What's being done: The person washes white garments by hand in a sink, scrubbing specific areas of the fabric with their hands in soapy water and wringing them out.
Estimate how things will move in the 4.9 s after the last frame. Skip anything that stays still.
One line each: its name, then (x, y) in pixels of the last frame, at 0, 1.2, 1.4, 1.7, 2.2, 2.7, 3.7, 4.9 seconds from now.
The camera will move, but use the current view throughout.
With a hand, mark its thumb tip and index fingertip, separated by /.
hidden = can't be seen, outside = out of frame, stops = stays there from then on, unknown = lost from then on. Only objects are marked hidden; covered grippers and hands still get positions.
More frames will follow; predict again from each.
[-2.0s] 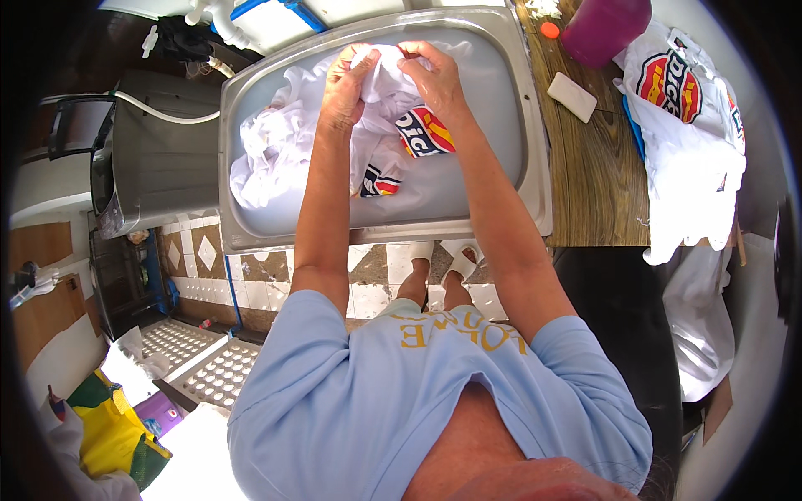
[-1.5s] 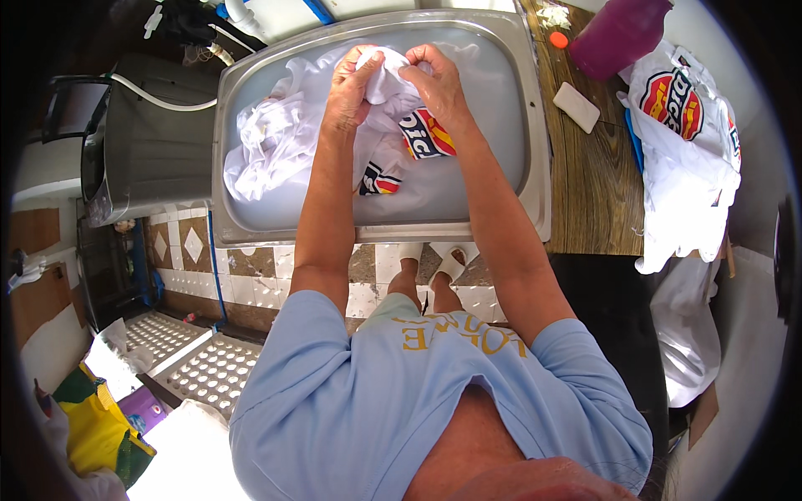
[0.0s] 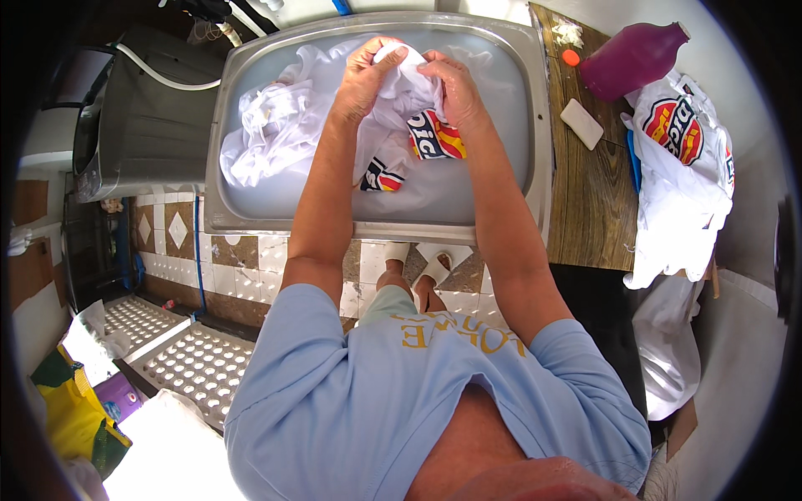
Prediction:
white T-shirt with Dickies logo: (411, 106) (432, 96) (437, 106) (440, 111) (441, 105) (436, 119) (421, 99) (445, 86)
left hand: (401, 51)/(403, 50) (389, 45)/(391, 43) (415, 63)/(408, 62) (418, 76)/(411, 67) (433, 41)/(461, 58) (493, 67)/(473, 77) (315, 43)/(326, 49) unknown
right hand: (423, 67)/(415, 64) (490, 49)/(485, 43) (467, 69)/(478, 67) (455, 88)/(469, 77) (473, 58)/(453, 56) (473, 63)/(458, 58) (545, 53)/(546, 54) outside

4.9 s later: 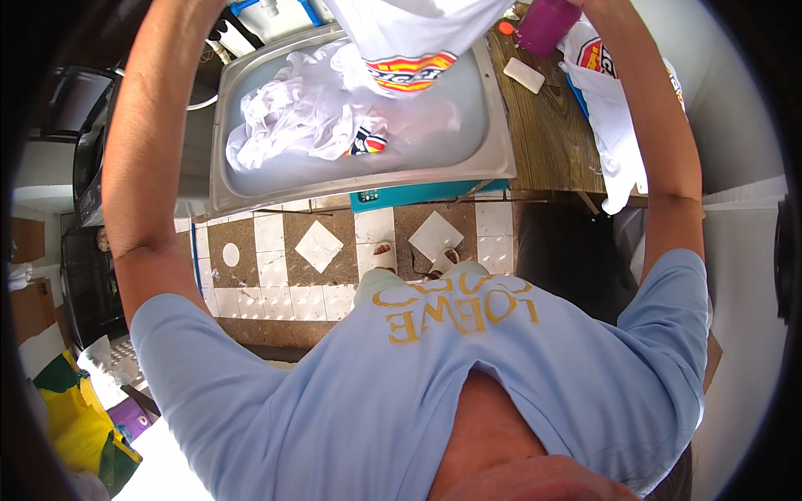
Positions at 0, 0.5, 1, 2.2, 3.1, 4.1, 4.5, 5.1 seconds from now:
white T-shirt with Dickies logo: (407, 48) hidden hidden (412, 80) (416, 95) (418, 59) (416, 58) (424, 73)

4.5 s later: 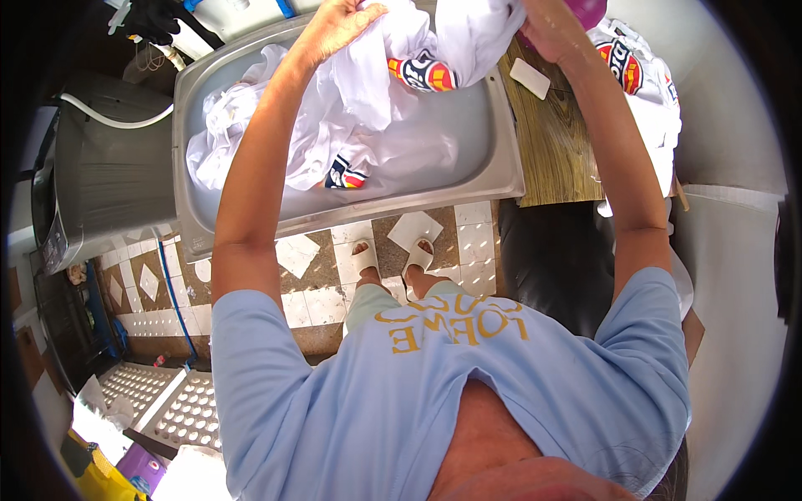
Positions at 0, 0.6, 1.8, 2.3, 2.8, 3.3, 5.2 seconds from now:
white T-shirt with Dickies logo: (420, 60) (422, 74) (413, 117) (417, 108) (411, 97) (432, 77) (434, 39)
left hand: (394, 11)/(397, 5) (356, 37)/(358, 24) (399, 36)/(394, 47) (362, 33)/(336, 40) (357, 40)/(346, 38) (436, 110)/(430, 112) outside
right hand: (504, 2)/outside (491, 30)/(490, 20) (408, 43)/(396, 42) (430, 42)/(423, 39) (497, 110)/(504, 99) outside (520, 6)/(503, 1)

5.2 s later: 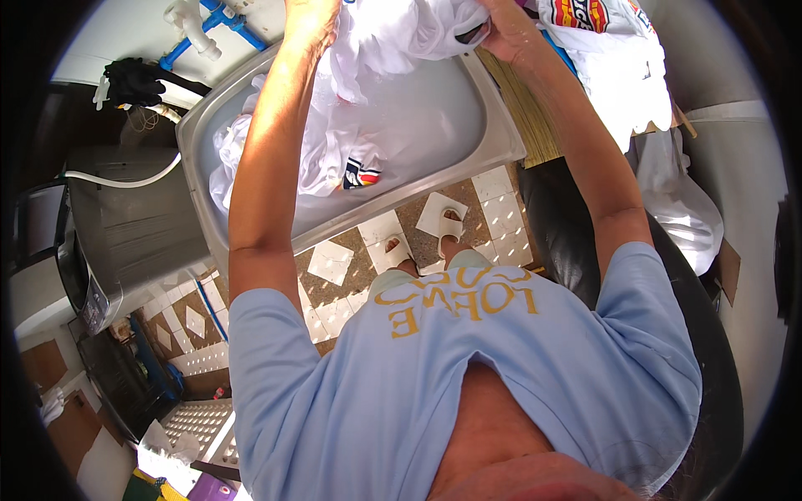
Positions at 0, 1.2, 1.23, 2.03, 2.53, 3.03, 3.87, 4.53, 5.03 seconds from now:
white T-shirt with Dickies logo: (395, 35) (376, 21) (378, 22) (388, 73) (391, 69) (352, 66) (398, 54) (381, 85) (48, 281)
left hand: outside (346, 30)/(327, 19) (351, 25)/(331, 14) (347, 65)/(346, 62) (388, 61)/(380, 50) (312, 74)/(316, 65) (442, 58)/(444, 52) (434, 116)/(439, 108) (38, 308)/(37, 299)
right hand: outside outside outside/(405, 3) (413, 20)/(384, 23) (378, 41)/(362, 56) (415, 20)/(369, 31) (378, 54)/(368, 62) (370, 98)/(365, 94) (207, 51)/(218, 88)

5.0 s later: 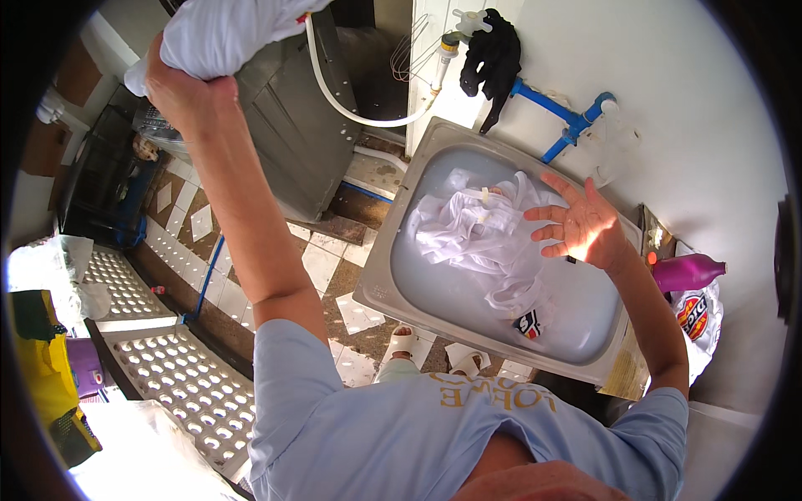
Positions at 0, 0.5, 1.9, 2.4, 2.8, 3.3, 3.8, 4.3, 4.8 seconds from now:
white T-shirt with Dickies logo: (524, 308) (524, 308) (524, 308) (526, 310) (531, 305) (542, 284) (534, 286) stops
small pale paper tag: hidden hidden hidden hidden (521, 299) (546, 267) (540, 261) (547, 266) (554, 271)
right hand: (595, 176)/(544, 181) (573, 213)/(539, 215) (620, 287)/(595, 285) (537, 295)/(529, 287) (553, 279)/(554, 276) (573, 255)/(570, 255) (560, 264)/(567, 252) (544, 266)/(547, 261) (545, 263)/(549, 256)

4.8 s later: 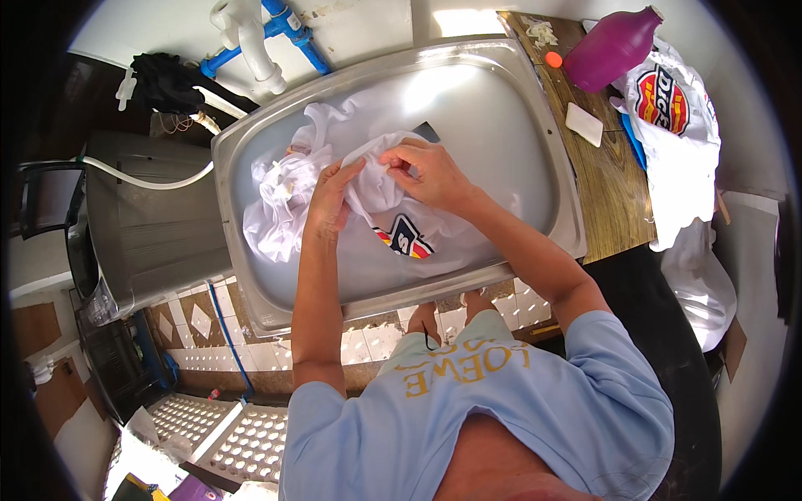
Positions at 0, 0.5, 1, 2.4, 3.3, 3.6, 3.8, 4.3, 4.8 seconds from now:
white T-shirt with Dickies logo: (391, 210) (393, 204) (399, 196) (432, 195) (451, 188) (447, 176) (448, 173) (444, 178) (462, 169)
small pale paper tag: (411, 170) (436, 152) (532, 31) hidden hidden hidden hidden hidden hidden
left hand: (361, 160)/(370, 156) (358, 160)/(367, 153) (356, 161)/(367, 157) (446, 99)/(431, 120) (480, 110)/(458, 127) (420, 89)/(392, 106) (411, 121)/(384, 123) (493, 119)/(481, 137) (507, 121)/(484, 137)
right hand: (393, 171)/(389, 160) (414, 143)/(415, 140) (535, 28)/(543, 25) (436, 104)/(416, 107) (457, 106)/(440, 110) (488, 86)/(473, 96) (488, 85)/(471, 88) (470, 92)/(451, 102) (476, 96)/(453, 96)

